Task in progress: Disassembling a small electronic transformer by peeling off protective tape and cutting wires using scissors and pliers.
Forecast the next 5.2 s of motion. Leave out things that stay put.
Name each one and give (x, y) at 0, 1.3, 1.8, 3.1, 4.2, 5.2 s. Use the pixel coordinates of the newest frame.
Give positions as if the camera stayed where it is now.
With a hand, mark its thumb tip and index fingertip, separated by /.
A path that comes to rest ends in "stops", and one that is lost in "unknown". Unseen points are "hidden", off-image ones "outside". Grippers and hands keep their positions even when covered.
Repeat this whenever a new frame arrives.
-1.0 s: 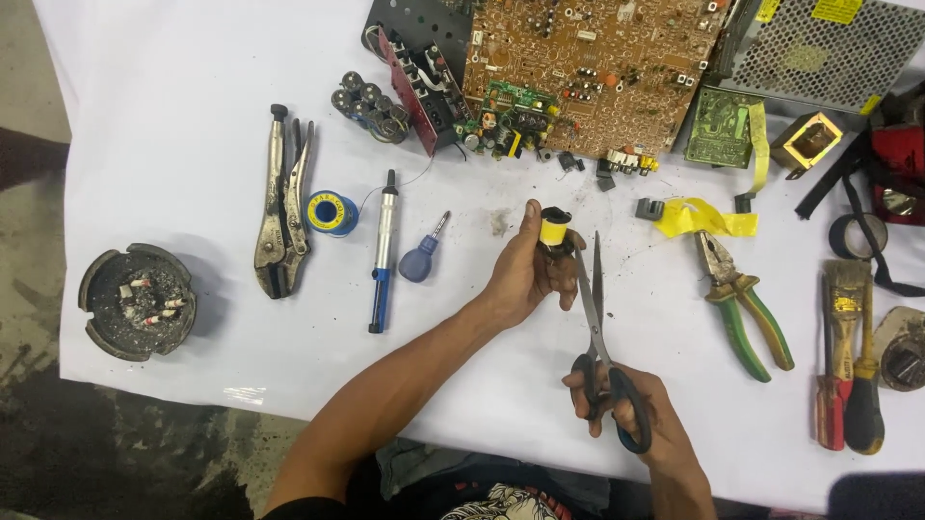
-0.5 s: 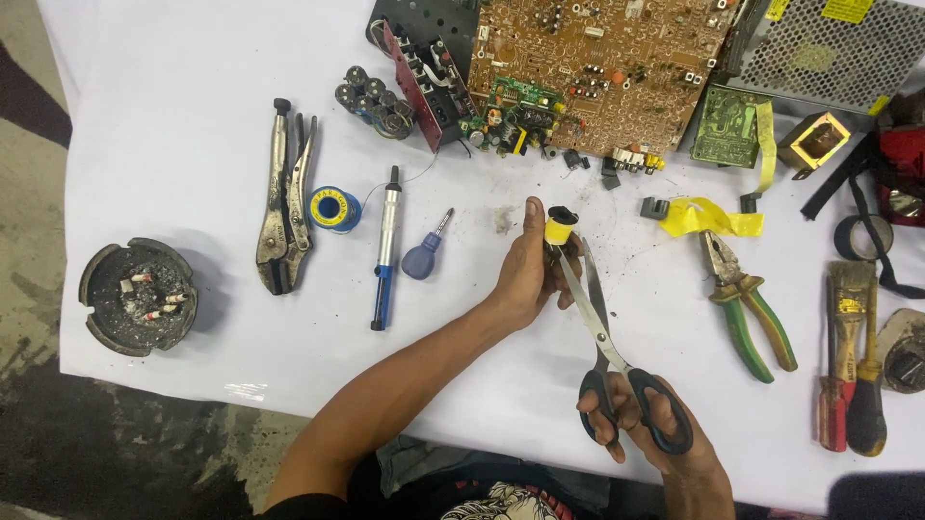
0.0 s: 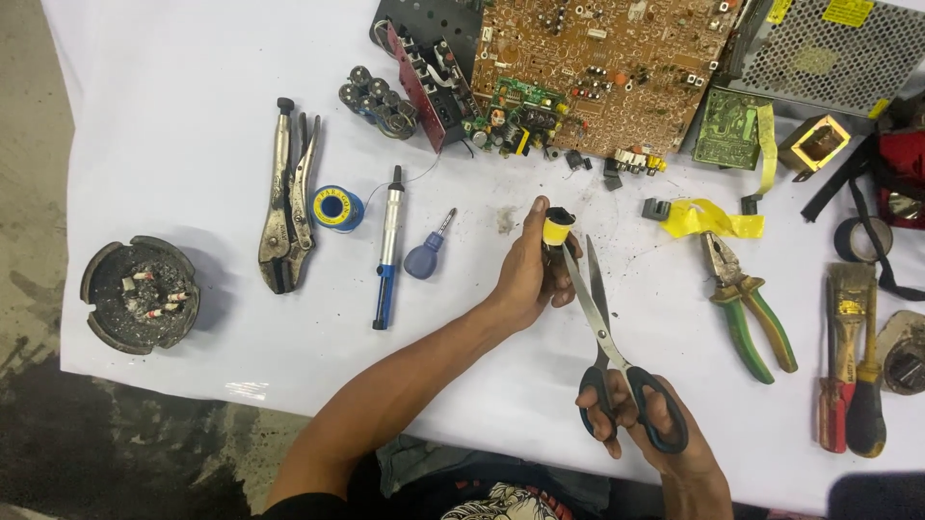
small transformer with yellow tape: (556, 231) (564, 245) (574, 248) (594, 243) (590, 226) (593, 230)
black-handled scissors: (606, 344) (642, 332) (662, 205) (680, 199) (631, 344) (634, 346)
left hand: (540, 198)/(577, 256) (557, 215)/(579, 269) (578, 222)/(576, 276) (597, 273)/(585, 226) (584, 254)/(570, 217) (591, 258)/(576, 218)
right hand: (657, 394)/(579, 401) (638, 397)/(603, 359) (584, 248)/(602, 226) (611, 240)/(619, 223) (672, 405)/(603, 401) (687, 407)/(603, 406)

